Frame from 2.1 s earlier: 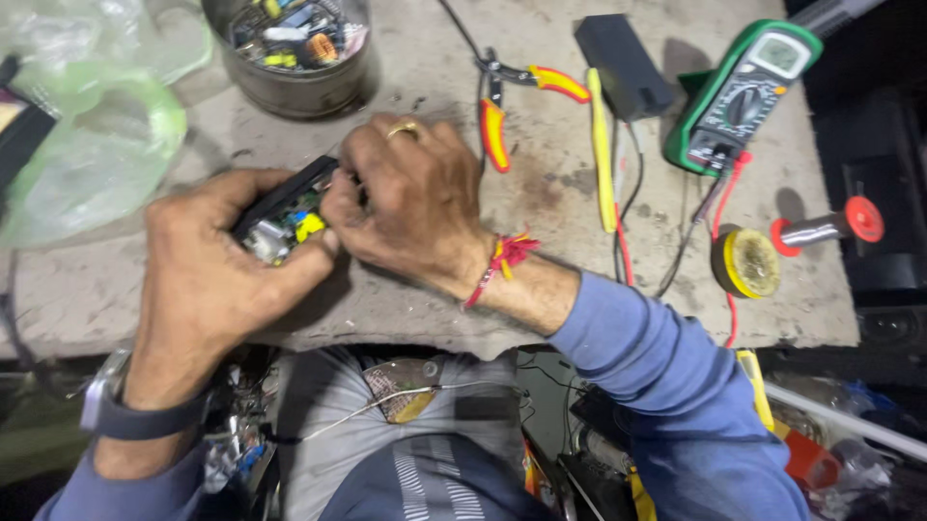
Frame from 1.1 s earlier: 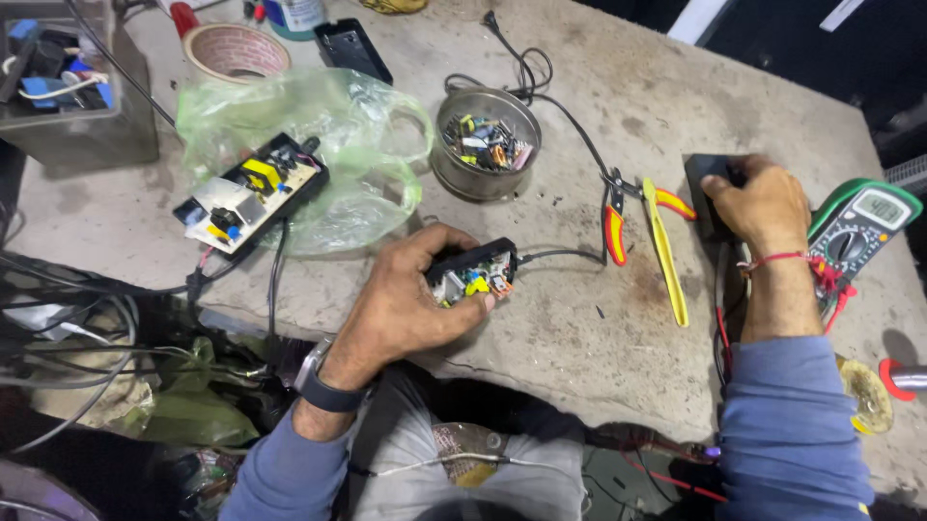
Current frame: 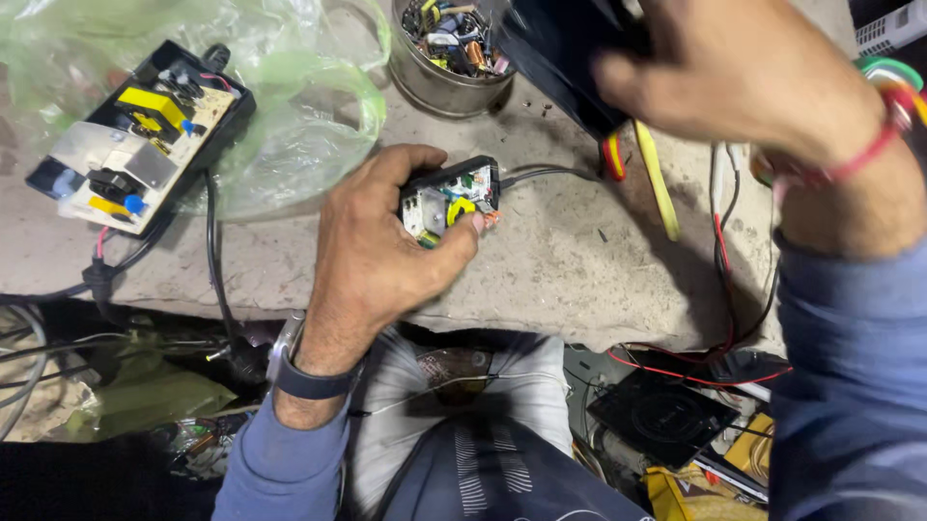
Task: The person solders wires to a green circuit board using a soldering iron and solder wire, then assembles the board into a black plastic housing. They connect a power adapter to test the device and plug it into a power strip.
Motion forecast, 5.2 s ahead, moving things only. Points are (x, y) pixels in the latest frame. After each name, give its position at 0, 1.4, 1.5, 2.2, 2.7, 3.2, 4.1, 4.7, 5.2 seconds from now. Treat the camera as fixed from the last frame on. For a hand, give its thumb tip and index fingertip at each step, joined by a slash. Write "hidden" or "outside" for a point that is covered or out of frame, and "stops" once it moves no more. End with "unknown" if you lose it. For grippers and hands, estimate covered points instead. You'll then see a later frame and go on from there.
black adapter housing base with cord: (450, 188) (435, 197) (444, 200) (470, 208) (495, 204) (474, 201) (469, 197) (489, 203) (493, 212)
green circuit board with yellow transformer: (452, 207) (437, 215) (447, 218) (484, 222) (492, 228) (475, 218) (477, 205) (498, 210) (494, 213)
black ribbed adapter cover: (568, 61) (604, 256) (613, 254) (637, 248) (573, 262) (564, 267) (587, 255) (622, 276) (621, 279)
left hand: (473, 221)/(436, 162) (453, 230)/(425, 146) (461, 234)/(437, 152) (488, 243)/(467, 166) (503, 243)/(489, 180) (493, 239)/(473, 169) (487, 225)/(459, 154) (494, 238)/(476, 174) (494, 224)/(483, 162)
right hand: (637, 116)/(625, 45) (603, 312)/(594, 192) (597, 303)/(603, 193) (588, 294)/(666, 229) (499, 329)/(589, 204) (499, 331)/(598, 200) (515, 307)/(599, 171) (590, 318)/(586, 176) (652, 251)/(573, 200)

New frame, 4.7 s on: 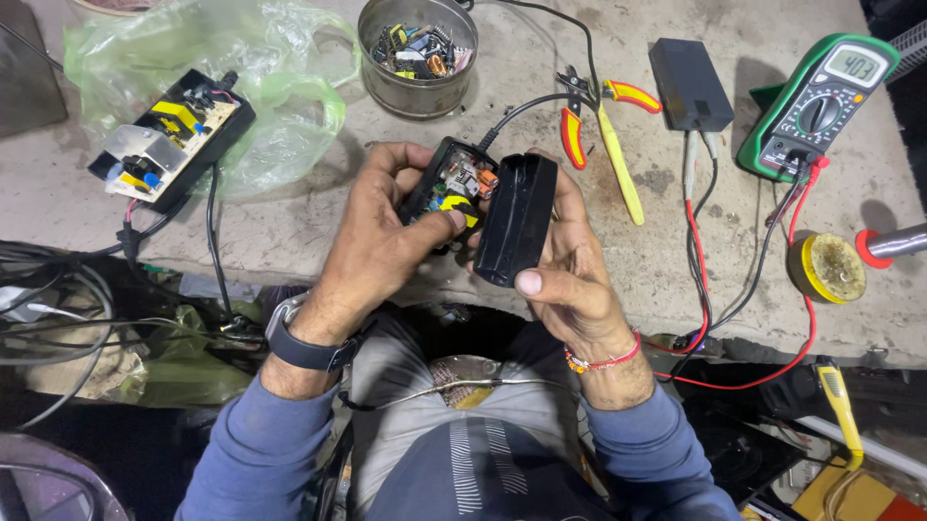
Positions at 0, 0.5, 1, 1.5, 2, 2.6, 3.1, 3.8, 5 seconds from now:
black ribbed adapter cover: (516, 220) (534, 221) (524, 218) (478, 186) (457, 193) (456, 195) (505, 186) (484, 203) (556, 199)
left hand: (452, 219)/(435, 164) (450, 206)/(444, 156) (454, 192)/(454, 147) (460, 201)/(450, 140) (434, 206)/(453, 140) (475, 239)/(456, 141) (401, 176)/(453, 144) (383, 169)/(451, 144) (464, 210)/(458, 153)
right hand: (529, 279)/(532, 158) (589, 218)/(529, 184) (585, 223)/(536, 184) (472, 236)/(521, 139) (441, 241)/(504, 150) (450, 239)/(510, 157) (483, 229)/(555, 159) (456, 251)/(554, 170) (526, 238)/(633, 178)

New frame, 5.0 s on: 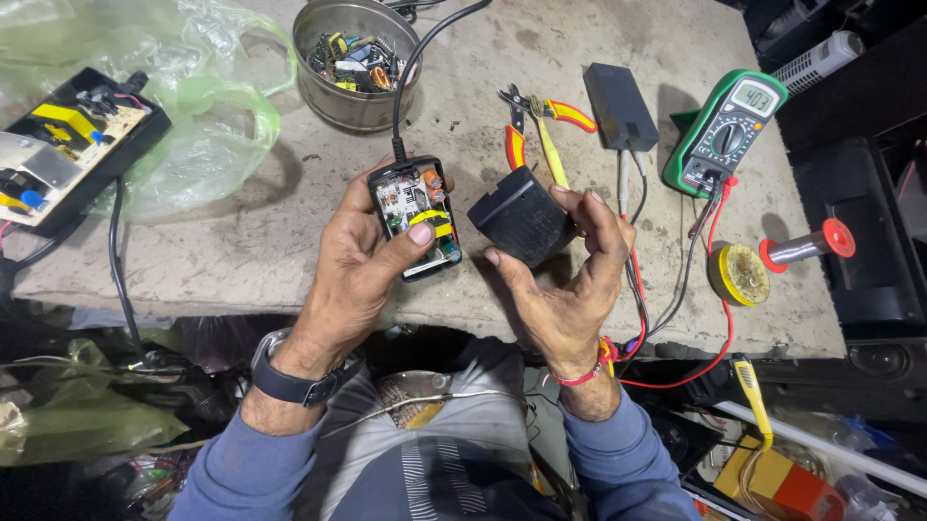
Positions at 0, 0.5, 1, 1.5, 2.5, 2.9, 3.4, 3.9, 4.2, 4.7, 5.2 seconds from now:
green circuit board with yellow transformer: (417, 217) (418, 211) (413, 210) (412, 214) (414, 213) (413, 213) (416, 211) (423, 212) (427, 221) (432, 220) (436, 222)
black ribbed adapter cover: (521, 219) (512, 219) (473, 230) (491, 226) (454, 233) stops
left hand: (428, 230)/(417, 170) (424, 241)/(411, 162) (420, 265)/(402, 156) (413, 271)/(399, 157) (410, 273)/(398, 154) (405, 275)/(397, 155) (406, 273)/(398, 153) (399, 230)/(404, 154) (405, 230)/(404, 154) (415, 233)/(404, 151) (416, 239)/(408, 155)
right hand: (488, 254)/(591, 196) (491, 255)/(585, 186) (468, 268)/(555, 187) (479, 253)/(548, 180) (455, 241)/(480, 213) (425, 246)/(454, 214) (427, 241)/(455, 204) (424, 234)/(454, 210) (428, 234)/(458, 213) (441, 234)/(462, 207) (447, 237)/(463, 207)

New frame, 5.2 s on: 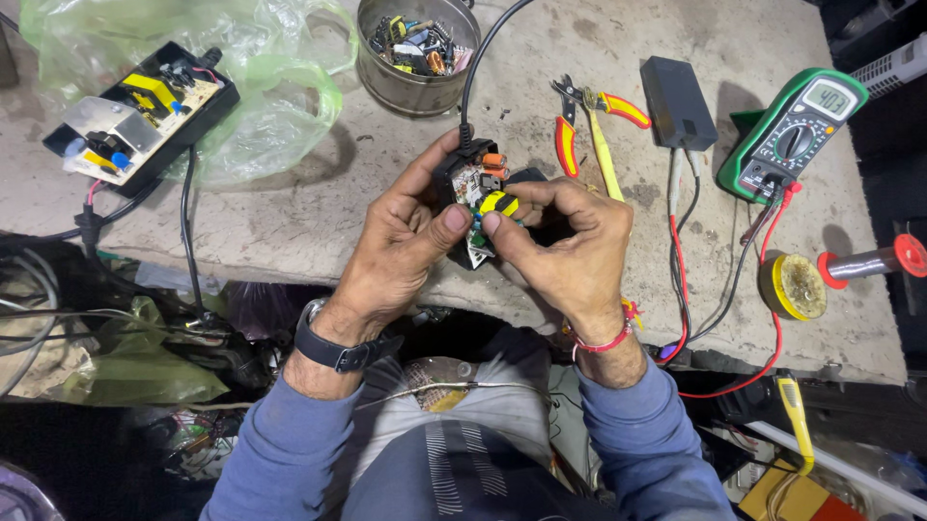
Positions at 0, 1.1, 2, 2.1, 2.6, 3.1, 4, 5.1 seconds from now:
black adapter housing base with cord: (463, 195) (465, 209) (455, 191) (458, 188) (464, 195) (474, 197) (482, 189) (506, 198)
green circuit board with yellow transformer: (484, 205) (510, 213) (489, 211) (493, 200) (503, 196) (512, 208) (520, 215) (543, 223)
left hand: (466, 220)/(461, 137) (469, 215)/(461, 138) (469, 210)/(451, 134) (474, 215)/(455, 136) (488, 227)/(454, 142) (491, 231)/(455, 140) (507, 207)/(460, 136) (534, 216)/(481, 115)
right hand: (492, 221)/(511, 193) (533, 208)/(533, 194) (505, 207)/(529, 175) (490, 215)/(519, 187) (492, 201)/(526, 178) (525, 191)/(540, 165) (537, 207)/(544, 150) (565, 166)/(557, 162)

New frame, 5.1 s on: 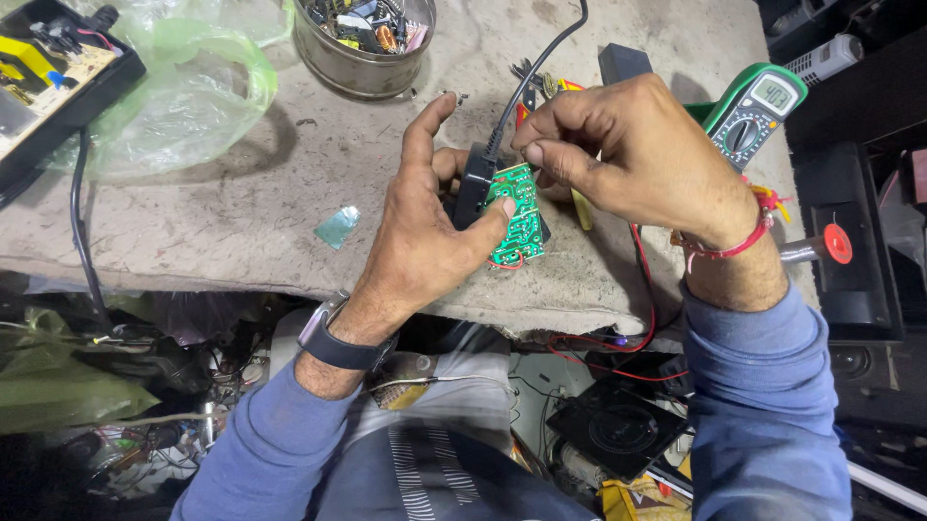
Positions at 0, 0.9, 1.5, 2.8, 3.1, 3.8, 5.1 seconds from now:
black adapter housing base with cord: (474, 188) (469, 193) (466, 190) (435, 185) (433, 179) (467, 193) (428, 162)
green circuit board with yellow transformer: (514, 214) (508, 219) (507, 217) (501, 179) (494, 182) (504, 175) (469, 167)
left hand: (504, 207)/(443, 95) (500, 213)/(451, 92) (499, 207)/(447, 91) (482, 184)/(430, 108) (466, 175)/(433, 106) (456, 176)/(451, 113) (428, 151)/(436, 103)
right hand: (537, 153)/(527, 148) (534, 167)/(525, 151) (525, 156)/(519, 165) (508, 229)/(553, 166) (497, 235)/(541, 161) (496, 209)/(534, 137) (453, 213)/(484, 146)

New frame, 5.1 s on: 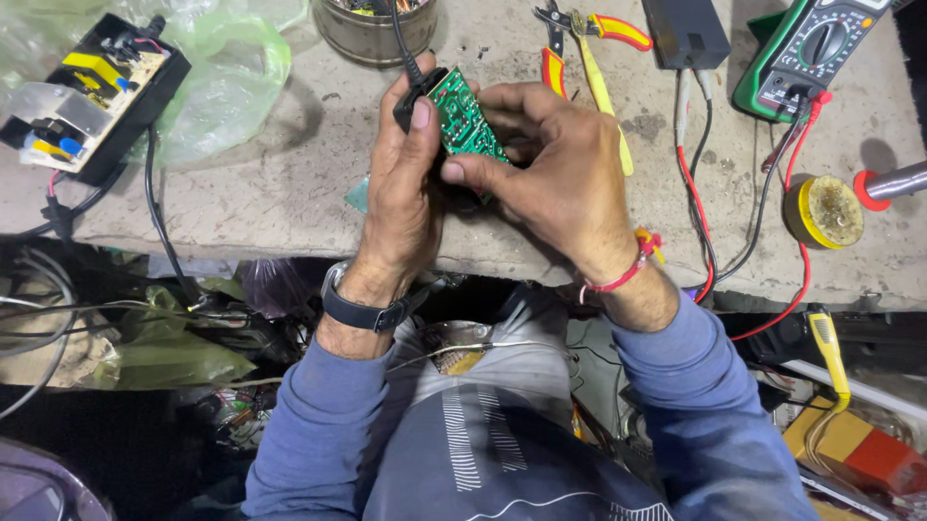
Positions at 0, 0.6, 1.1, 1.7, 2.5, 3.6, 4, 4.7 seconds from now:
black adapter housing base with cord: (424, 123) (441, 151) (451, 154) (443, 171) (433, 178) (445, 164) (442, 164) (442, 156)
green circuit board with yellow transformer: (465, 123) (467, 122) (473, 121) (458, 125) (453, 143) (482, 159) (483, 163) (466, 141)
black ribbed adapter cover: (551, 182) (551, 182) (551, 182) (551, 182) (551, 182) (567, 121) (526, 128) (499, 142)
left hand: (415, 110)/(432, 61) (398, 110)/(420, 63) (403, 108)/(440, 71) (365, 109)/(437, 94) (394, 110)/(448, 91) (464, 141)/(442, 68) (481, 152)/(433, 75) (497, 171)/(421, 72)
right hand: (449, 172)/(479, 99) (491, 193)/(498, 83) (503, 192)/(504, 96) (520, 143)/(504, 103) (489, 211)/(477, 157) (590, 160)/(590, 90) (576, 154)/(540, 109) (525, 190)/(519, 116)

